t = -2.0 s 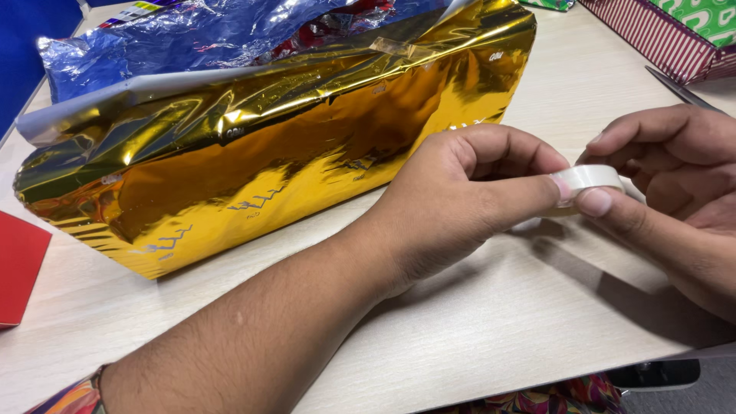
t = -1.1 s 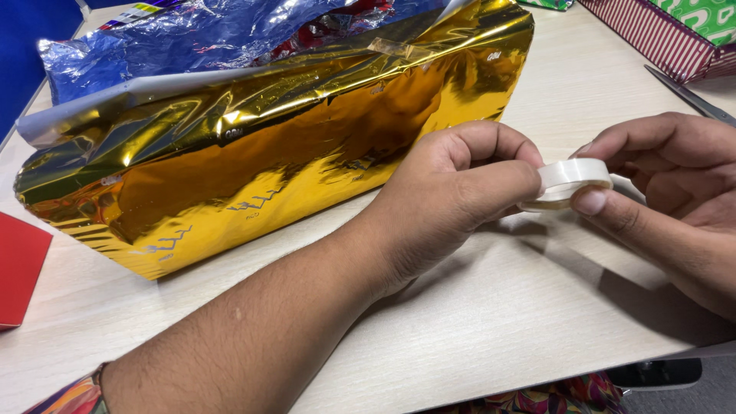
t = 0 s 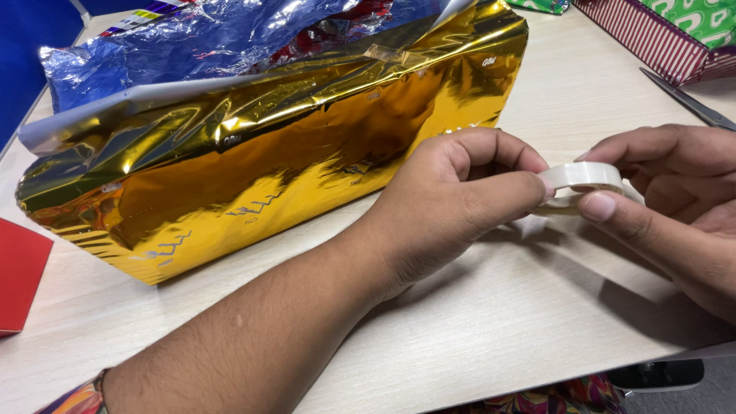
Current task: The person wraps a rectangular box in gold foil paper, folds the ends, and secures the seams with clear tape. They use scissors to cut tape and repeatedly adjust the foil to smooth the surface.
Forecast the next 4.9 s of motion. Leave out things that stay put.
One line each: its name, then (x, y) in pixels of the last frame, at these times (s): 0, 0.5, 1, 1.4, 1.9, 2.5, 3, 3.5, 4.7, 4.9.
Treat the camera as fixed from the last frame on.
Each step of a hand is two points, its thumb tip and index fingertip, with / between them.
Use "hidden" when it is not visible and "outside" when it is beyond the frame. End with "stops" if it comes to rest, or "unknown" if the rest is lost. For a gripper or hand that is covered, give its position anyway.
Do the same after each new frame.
clear tape roll: (580, 186) (585, 192) (588, 214) (577, 217) (554, 211) (579, 213) (580, 209) (569, 212) (560, 204) (557, 204)
left hand: (543, 186)/(548, 182) (552, 199)/(559, 188) (569, 221)/(558, 217) (574, 239)/(576, 220) (590, 226)/(584, 209) (570, 183)/(586, 180) (583, 184)/(599, 192) (558, 168)/(583, 190) (551, 154)/(576, 179) (547, 153)/(571, 180)
right hand: (593, 199)/(588, 169) (598, 197)/(594, 164) (578, 223)/(588, 163) (628, 216)/(585, 177) (610, 231)/(590, 205) (629, 226)/(634, 197) (620, 215)/(607, 186) (622, 208)/(602, 178) (599, 215)/(595, 184) (598, 208)/(597, 178)

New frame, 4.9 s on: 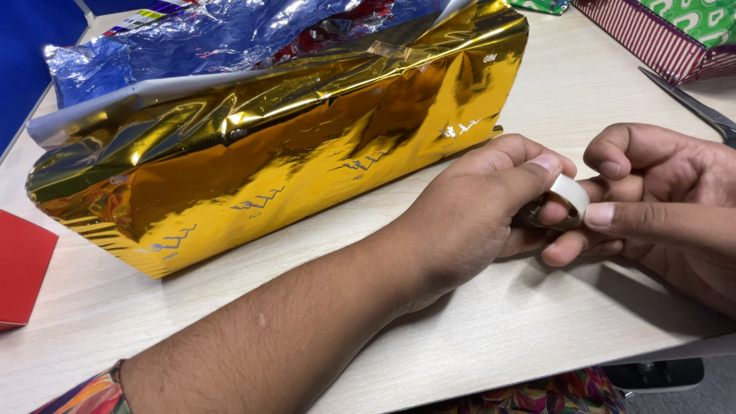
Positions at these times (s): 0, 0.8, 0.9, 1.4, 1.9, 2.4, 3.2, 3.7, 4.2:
clear tape roll: (558, 204) (556, 202) (557, 201) (519, 171) (525, 169) (556, 158) (541, 183) (565, 219) (550, 198)
left hand: (548, 153)/(572, 180) (556, 153)/(576, 176) (553, 156)/(572, 179) (489, 120)/(538, 139) (485, 128)/(533, 135) (542, 147)/(547, 133) (520, 165)/(518, 156) (582, 162)/(566, 108) (596, 242)/(570, 98)
right hand: (598, 208)/(597, 178) (597, 201)/(597, 188) (597, 212)/(599, 188) (576, 191)/(602, 127) (554, 204)/(570, 148) (587, 175)/(565, 147) (560, 183)/(564, 177) (588, 173)/(576, 166) (602, 155)/(578, 155)

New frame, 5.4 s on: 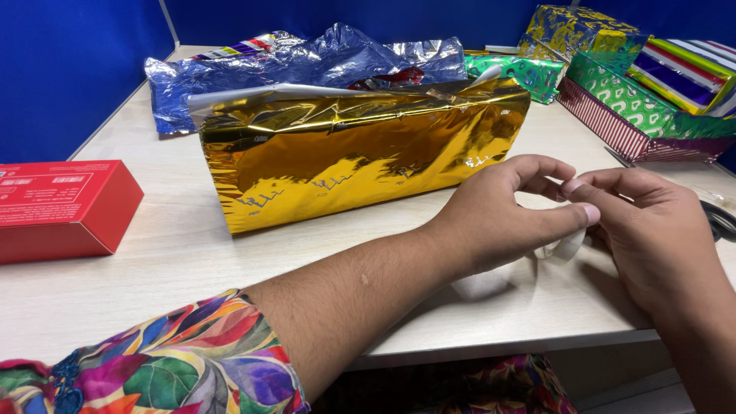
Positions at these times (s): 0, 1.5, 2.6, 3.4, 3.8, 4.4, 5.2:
clear tape roll: (563, 240) (553, 227) (558, 264) (554, 217) (557, 194) (585, 198) hidden
black-handled scissors: (715, 216) (700, 222) (645, 253) (669, 212) (653, 196) (653, 196) hidden
cut piece of clear tape: hidden hidden hidden (561, 152) (550, 120) (543, 131) (599, 127)
left hand: (592, 219)/(574, 179) (581, 204)/(567, 160) (598, 246)/(587, 189) (577, 243)/(566, 127) (583, 219)/(551, 99) (583, 228)/(550, 99) (571, 246)/(596, 100)
right hand: (587, 192)/(577, 190) (657, 262)/(655, 292) (664, 283)/(673, 288) (674, 242)/(690, 235) (647, 212)/(653, 186) (599, 218)/(596, 194) (624, 137)/(584, 147)

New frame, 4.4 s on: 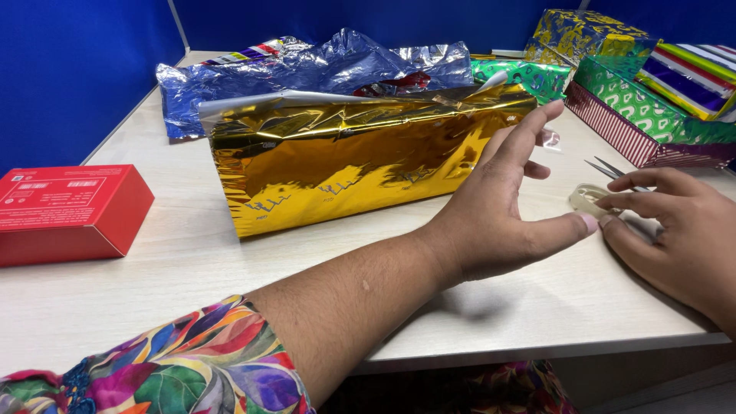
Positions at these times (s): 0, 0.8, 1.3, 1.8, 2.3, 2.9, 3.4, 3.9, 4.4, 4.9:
clear tape roll: (592, 202) hidden hidden hidden hidden (577, 198) stops
box wrapped in gold foil: (368, 160) (368, 160) (368, 160) (368, 160) (326, 167) (337, 156) (340, 153) (342, 151) (346, 155) (339, 146)
cut piece of clear tape: (551, 136) (607, 132) (614, 135) (427, 105) (307, 100) (316, 102) hidden hidden hidden hidden
left hand: (591, 233)/(557, 104) (579, 250)/(604, 107) (522, 162)/(624, 83) (300, 138)/(279, 57) (302, 140)/(282, 138) (308, 141)/(276, 110) (317, 138)/(261, 85) (320, 141)/(265, 89) (318, 144)/(248, 98) (317, 149)/(237, 92)
right hand: (607, 222)/(604, 198) (632, 142)/(592, 151) (597, 154)/(551, 158) (456, 147)/(427, 138) (367, 98)/(336, 125) (318, 81)/(328, 114) (299, 92)/(328, 126) (295, 106)/(340, 119) (301, 123)/(353, 122) (324, 118)/(393, 132)

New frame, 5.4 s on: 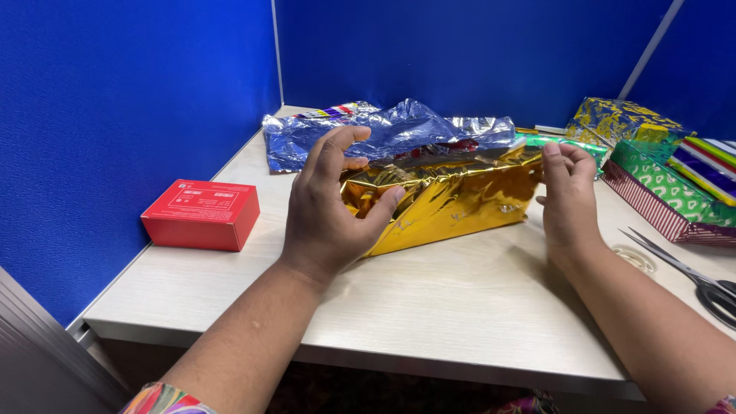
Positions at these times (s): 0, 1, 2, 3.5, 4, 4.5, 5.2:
clear tape roll: (633, 261) hidden (627, 262) (572, 234) (577, 237) (572, 238) (564, 245)
box wrapped in gold foil: (443, 198) (448, 210) (419, 203) (400, 183) stops
left hand: (399, 188)/(369, 130) (427, 274)/(452, 230) (407, 249)/(420, 228) (573, 245)/(559, 208) (561, 244)/(555, 225) (558, 228)/(553, 214) (569, 249)/(567, 235)
right hand: (546, 151)/(554, 150) (592, 240)/(585, 192) (607, 267)/(635, 239) (582, 259)/(603, 196) (583, 251)/(605, 203) (584, 252)/(575, 240) (579, 254)/(562, 245)

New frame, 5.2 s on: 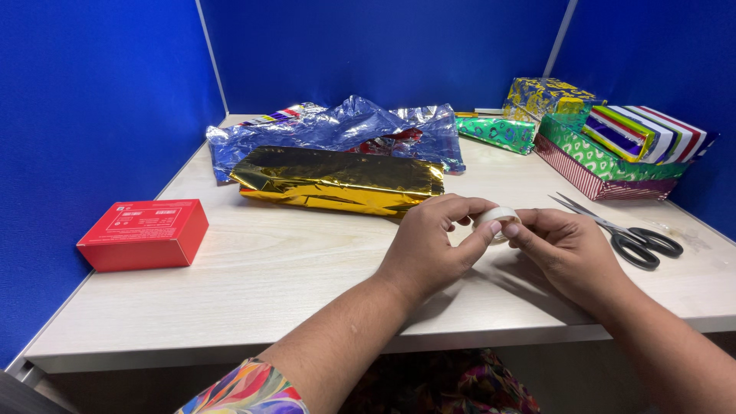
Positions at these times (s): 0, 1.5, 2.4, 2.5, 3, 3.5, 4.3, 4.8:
clear tape roll: (497, 224) (504, 237) (498, 245) (500, 245) (497, 254) (506, 243) (495, 247) (490, 249)
left hand: (497, 227)/(496, 214) (503, 239)/(506, 227) (498, 249)/(489, 230) (497, 248)/(489, 229) (498, 256)/(500, 240) (502, 241)/(497, 228) (503, 243)/(508, 229) (502, 258)/(504, 239)
right hand: (512, 230)/(499, 224) (533, 235)/(513, 231) (522, 238)/(511, 243) (526, 239)/(514, 241) (504, 237)/(503, 231) (525, 231)/(517, 217) (517, 235)/(515, 220) (511, 246)/(515, 226)

